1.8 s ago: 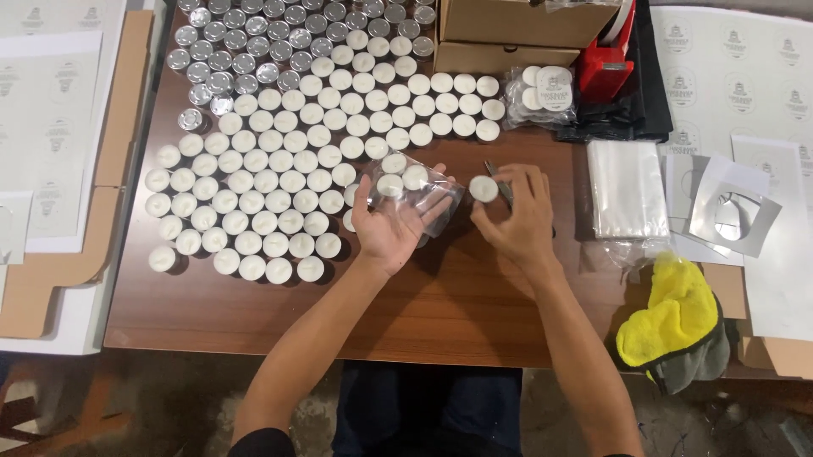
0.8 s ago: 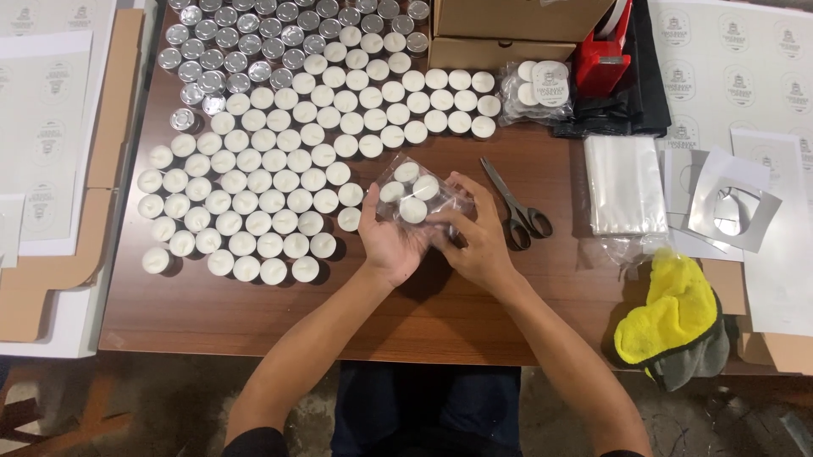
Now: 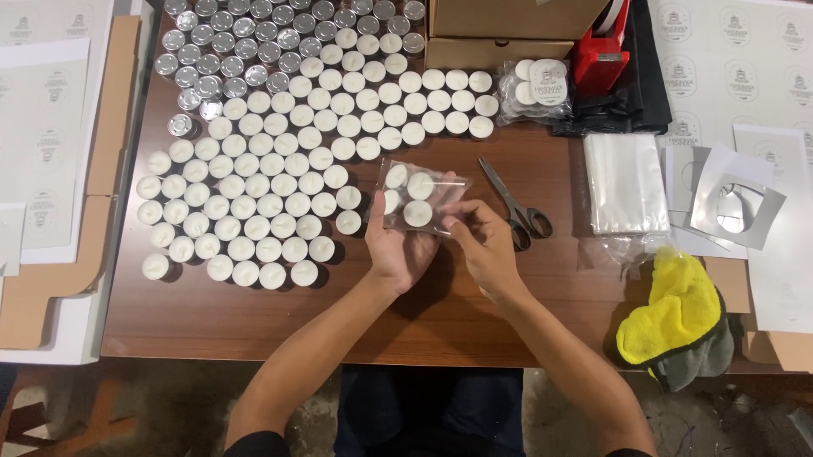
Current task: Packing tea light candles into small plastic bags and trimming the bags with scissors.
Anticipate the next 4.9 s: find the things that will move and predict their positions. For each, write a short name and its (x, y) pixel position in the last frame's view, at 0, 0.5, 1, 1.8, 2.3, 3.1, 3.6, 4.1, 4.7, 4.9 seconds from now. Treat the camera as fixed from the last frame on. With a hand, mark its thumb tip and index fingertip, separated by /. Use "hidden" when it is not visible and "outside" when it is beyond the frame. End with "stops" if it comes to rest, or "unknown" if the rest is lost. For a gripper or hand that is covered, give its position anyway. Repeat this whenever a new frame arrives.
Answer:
clear plastic bag of tea lights: (419, 198) (465, 185) (471, 215) (454, 200) (457, 197) (462, 196) (464, 194) (458, 199) (442, 197) (426, 186)
left hand: (380, 189)/(423, 172) (398, 197)/(428, 182) (472, 241)/(467, 199) (438, 203)/(446, 182) (440, 199)/(447, 180) (436, 195)/(442, 182) (445, 202)/(447, 184) (427, 195)/(433, 189) (422, 187)/(440, 168) (400, 176)/(422, 154)
right hand: (447, 218)/(444, 210) (508, 174)/(495, 171) (496, 190)/(488, 178) (481, 193)/(480, 176) (487, 190)/(482, 179) (488, 189)/(478, 183) (491, 190)/(481, 183) (488, 188)/(478, 186) (472, 189)/(462, 183) (488, 181)/(475, 172)

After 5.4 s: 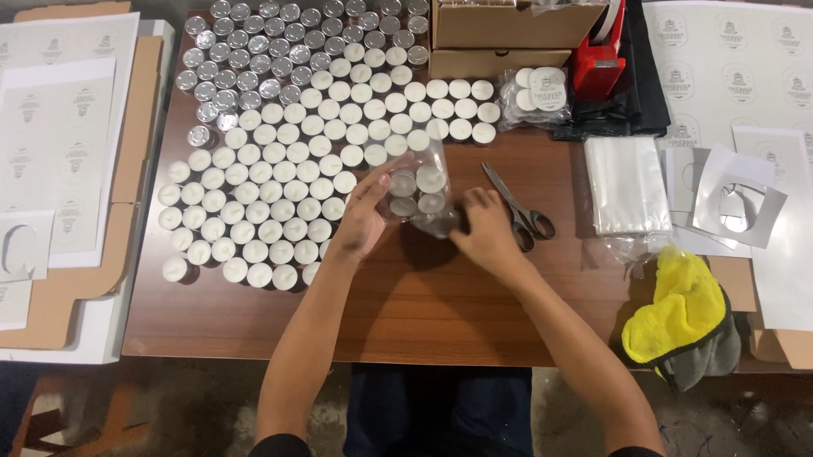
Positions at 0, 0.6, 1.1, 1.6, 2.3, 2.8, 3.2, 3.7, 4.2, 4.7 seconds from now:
clear plastic bag of tea lights: (418, 185) (480, 236) (475, 241) (474, 243) (471, 239) (472, 238) (470, 240) (468, 239) (468, 224) (453, 201)
oval printed label: (437, 225) (551, 161) (505, 197) (493, 215) (485, 226) (484, 231) (477, 239) (475, 243) (469, 233) (455, 210)
left hand: (387, 173)/(407, 152) (459, 221)/(478, 213) (456, 225)/(472, 218) (452, 221)/(465, 215) (447, 222)/(458, 218) (464, 240)/(475, 220) (461, 233)/(475, 216) (459, 235)/(471, 216) (449, 243)/(471, 204) (436, 233)/(451, 182)
right hand: (451, 236)/(456, 211) (568, 153)/(573, 139) (513, 177)/(516, 170) (500, 195)/(497, 192) (503, 201)/(491, 203) (500, 203)/(489, 205) (481, 226)/(480, 215) (492, 216)/(481, 220) (524, 181)/(519, 169) (475, 212)/(473, 177)

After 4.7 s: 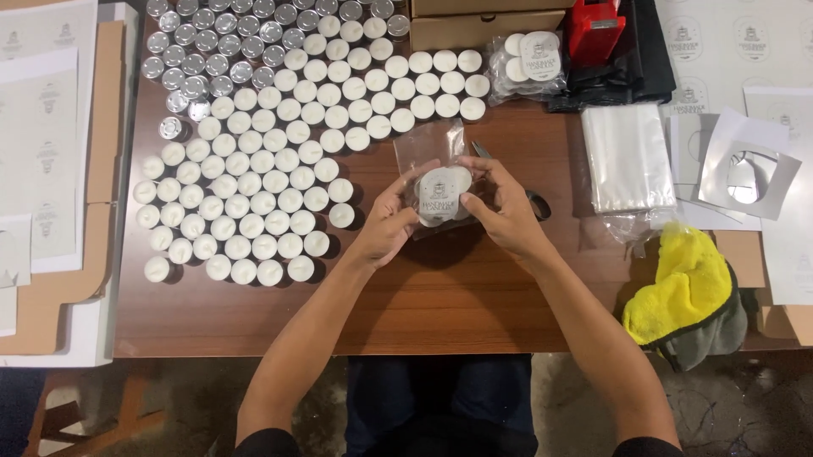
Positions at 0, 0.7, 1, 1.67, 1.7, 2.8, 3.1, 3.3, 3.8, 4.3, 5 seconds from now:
clear plastic bag of tea lights: (438, 185) (461, 222) (461, 217) (461, 221) (461, 221) (456, 213) (448, 202) (452, 205) (455, 200) (463, 204) (462, 207)
oval printed label: (440, 196) (459, 228) (456, 226) (471, 228) (471, 228) (463, 225) (454, 216) (456, 214) (461, 209) (464, 213) (467, 217)
left hand: (423, 220)/(436, 165) (441, 246)/(463, 197) (436, 241)/(459, 193) (438, 235)/(465, 190) (439, 235)/(467, 189) (440, 227)/(453, 188) (444, 205)/(452, 178) (437, 195)/(453, 179) (443, 198)/(450, 183) (445, 207)/(444, 194) (436, 203)/(433, 198)
right hand: (462, 196)/(459, 158) (484, 163)/(478, 163) (470, 196)/(469, 191) (472, 212)/(476, 201) (470, 213)/(476, 202) (465, 182)/(468, 177) (477, 225)/(470, 178) (479, 187)/(471, 191) (490, 187)/(479, 189) (486, 194)/(483, 200) (498, 181)/(489, 189)

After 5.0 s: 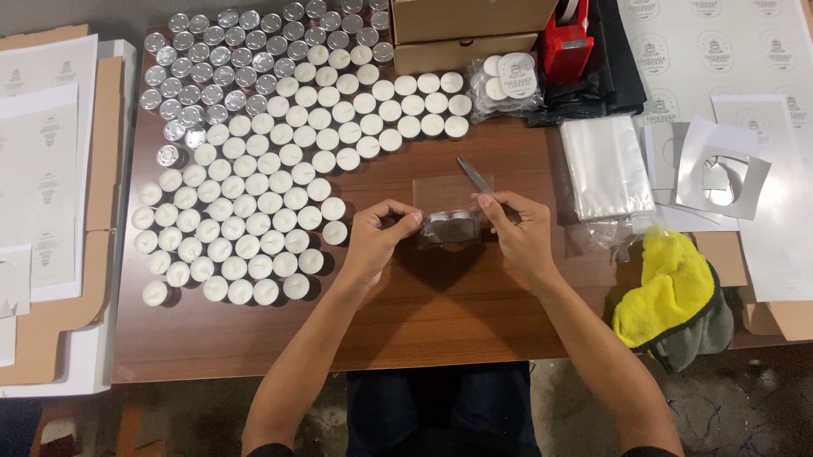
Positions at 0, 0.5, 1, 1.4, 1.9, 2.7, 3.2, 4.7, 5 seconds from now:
left hand: (423, 217)/(421, 213) (416, 218)/(417, 215) (415, 216)/(418, 211) (430, 242)/(428, 216) (434, 240)/(434, 215) (441, 224)/(437, 207) (440, 221)/(436, 211) stops
right hand: (481, 194)/(473, 202) (481, 206)/(473, 201) (461, 231)/(477, 221) (467, 230)/(480, 220) (459, 224)/(479, 216) (459, 220)/(464, 210) (466, 216)/(468, 201) (464, 216)/(460, 202) (571, 95)/(574, 92)

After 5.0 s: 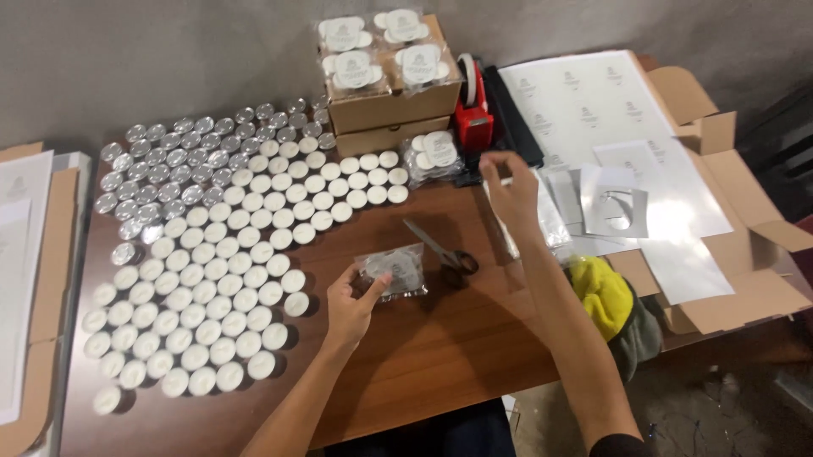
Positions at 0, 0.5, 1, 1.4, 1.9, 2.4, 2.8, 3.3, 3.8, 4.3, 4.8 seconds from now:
clear plastic bag of tea lights: (393, 273) (395, 273) (393, 271) (393, 271) (393, 270) (395, 273) (409, 275) (412, 288) (417, 294) (420, 298) (419, 301)
piece of clear tape: hidden hidden hidden (482, 124) (479, 132) (476, 139) (454, 174) (430, 239) (434, 251) (422, 273) (414, 284)
left hand: (391, 278)/(383, 270) (391, 274)/(388, 269) (389, 274)/(387, 264) (394, 275)/(385, 265) (395, 275)/(387, 265) (395, 279)/(387, 271) (401, 289)/(396, 272) (401, 294)/(408, 289) (399, 297)/(414, 296) (407, 305)/(420, 302) (410, 310)/(425, 307)
right hand: (482, 160)/(485, 158) (482, 107)/(481, 117) (479, 105)/(491, 119) (486, 121)/(482, 125) (481, 129)/(474, 136) (480, 136)/(474, 140) (457, 176)/(451, 170) (436, 238)/(428, 230) (436, 249)/(434, 251) (423, 270)/(420, 272) (415, 285)/(413, 287)

